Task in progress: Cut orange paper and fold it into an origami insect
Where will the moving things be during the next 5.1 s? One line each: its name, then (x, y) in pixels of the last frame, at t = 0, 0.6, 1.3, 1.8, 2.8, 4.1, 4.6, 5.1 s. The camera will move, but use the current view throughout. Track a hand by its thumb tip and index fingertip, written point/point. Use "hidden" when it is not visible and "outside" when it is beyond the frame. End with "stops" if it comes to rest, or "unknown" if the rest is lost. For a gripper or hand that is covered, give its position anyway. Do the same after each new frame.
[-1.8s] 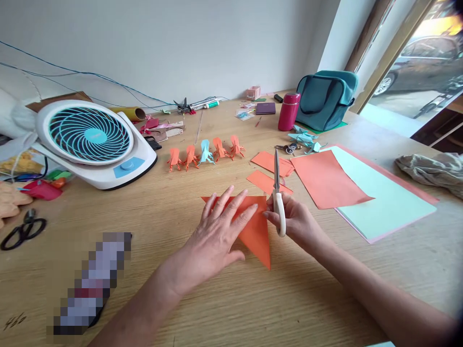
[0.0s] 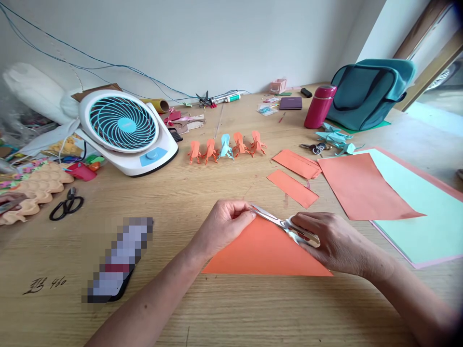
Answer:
folded orange paper triangle: (263, 251) (264, 249) (260, 233) (271, 213) (264, 202) (234, 186) stops
white-handled scissors: (288, 227) (289, 225) (301, 213) (315, 202) (312, 201) (296, 219) (292, 226) (291, 226)
left hand: (258, 214)/(265, 224) (259, 213)/(264, 225) (251, 203)/(256, 212) (251, 214)/(266, 208) (256, 204)/(252, 208) (249, 198)/(249, 198) (245, 199)/(247, 201) (244, 200)/(247, 202)
right hand: (292, 239)/(306, 242) (293, 237)/(307, 241) (297, 219)/(301, 222) (298, 206)/(298, 217) (289, 219)/(300, 213) (292, 228)/(280, 233) (284, 242)/(284, 246) (284, 242)/(285, 246)

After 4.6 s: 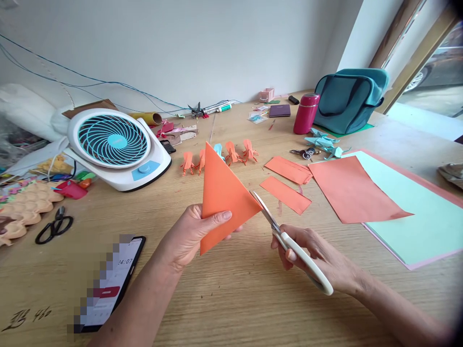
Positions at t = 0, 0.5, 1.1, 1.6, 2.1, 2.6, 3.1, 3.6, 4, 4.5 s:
white-handled scissors: (284, 236) (284, 236) (284, 236) (283, 236) (283, 236) (282, 236) (282, 236) (282, 236) (280, 235) (280, 227)
right hand: (277, 254)/(278, 257) (277, 254)/(279, 257) (276, 254)/(278, 257) (277, 255)/(279, 257) (277, 253)/(278, 257) (277, 253)/(278, 257) (276, 255)/(278, 258) (275, 254)/(279, 258) (274, 252)/(280, 258) (279, 235)/(288, 238)

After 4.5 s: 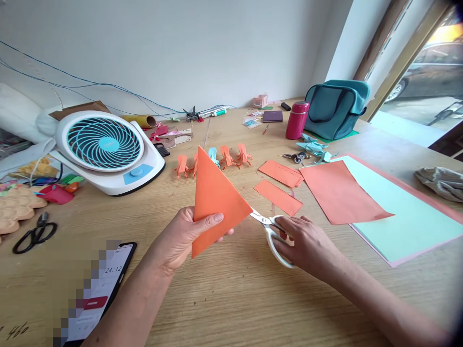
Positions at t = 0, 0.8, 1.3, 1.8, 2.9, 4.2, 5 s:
folded orange paper triangle: (216, 203) (216, 203) (219, 203) (218, 204) (224, 209) (250, 220) (253, 253)
orange paper strip: (279, 197) (279, 197) (275, 194) (281, 193) (291, 189) (296, 191) (296, 191)
left hand: (228, 215)/(230, 215) (229, 212)/(230, 212) (233, 214)/(234, 215) (230, 213)/(233, 214) (236, 217)/(237, 217) (239, 214)/(233, 232) (240, 272)/(247, 251)
right hand: (272, 237)/(281, 240) (273, 225)/(276, 227) (286, 208)/(291, 204) (293, 202)/(298, 180) (297, 198)/(299, 188) (269, 227)/(269, 225) (270, 230)/(261, 220)

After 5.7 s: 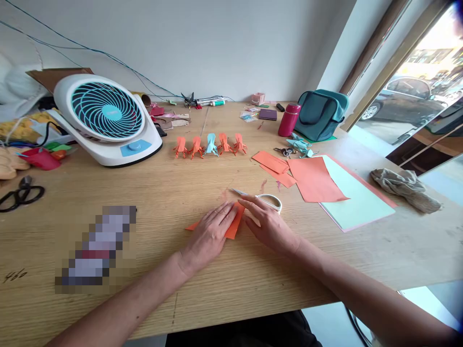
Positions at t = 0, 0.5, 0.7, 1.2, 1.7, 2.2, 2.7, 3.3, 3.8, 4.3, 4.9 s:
folded orange paper triangle: (226, 221) (226, 226) (224, 227) (225, 230) (226, 228) (225, 229) (224, 231) (223, 232) (226, 235) stops
white-handled scissors: (262, 200) (262, 196) (275, 179) (279, 169) (283, 172) stops
left hand: (224, 229)/(241, 209) (218, 240)/(240, 223) (223, 245)/(240, 224) (220, 247)/(242, 235) (229, 240)/(240, 230) (229, 240)/(241, 232) (228, 251)/(237, 236) (221, 254)/(235, 235) (220, 257)/(233, 239) (222, 245)/(219, 247) (233, 240)/(229, 236)
right hand: (248, 216)/(237, 201) (268, 200)/(266, 200) (280, 184)/(279, 181) (278, 176)/(276, 171) (251, 210)/(241, 205) (242, 238)/(235, 229) (242, 236)/(236, 231) (241, 239)/(237, 232) (242, 240)/(236, 232) (242, 245)/(236, 233) (239, 233)/(238, 235)

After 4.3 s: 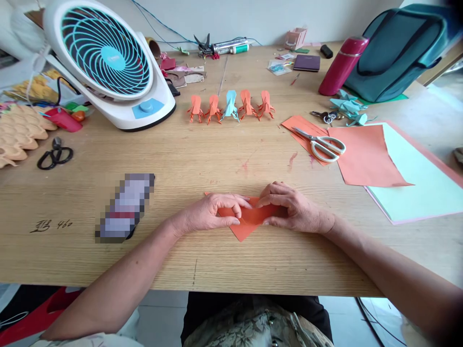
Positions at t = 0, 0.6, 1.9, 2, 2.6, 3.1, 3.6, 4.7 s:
folded orange paper triangle: (245, 217) (246, 215) (251, 211) (253, 210) (256, 196) (244, 190) (235, 187) (231, 188)
left hand: (241, 222)/(238, 224) (254, 218)/(249, 214) (254, 208)/(250, 207) (254, 209)/(249, 207) (267, 198)/(267, 196) (266, 197)/(284, 193) (268, 192)/(287, 193) (270, 187)/(285, 190)
right hand: (264, 224)/(257, 211) (260, 211)/(259, 213) (281, 199)/(280, 202) (281, 197)/(281, 200) (280, 193)/(278, 182) (277, 194)/(276, 188) (279, 192)/(274, 191) (281, 188)/(278, 192)

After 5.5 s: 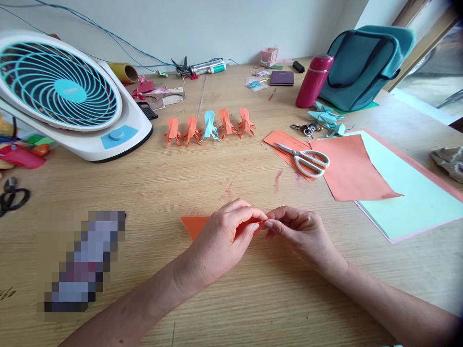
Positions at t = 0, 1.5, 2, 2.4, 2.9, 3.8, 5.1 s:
folded orange paper triangle: (208, 228) (208, 228) (206, 228) (207, 228) (232, 235) (230, 242) (230, 246)
left hand: (255, 223)/(270, 226) (258, 224)/(268, 228) (256, 224)/(274, 223) (255, 224)/(275, 224) (249, 226)/(253, 226) (240, 231)/(234, 239) (230, 232)/(223, 243)
right hand: (265, 224)/(264, 227) (267, 223)/(267, 227) (265, 224)/(266, 225) (265, 224)/(266, 227) (268, 220)/(268, 225) (277, 234)/(271, 238) (277, 239)/(282, 244)

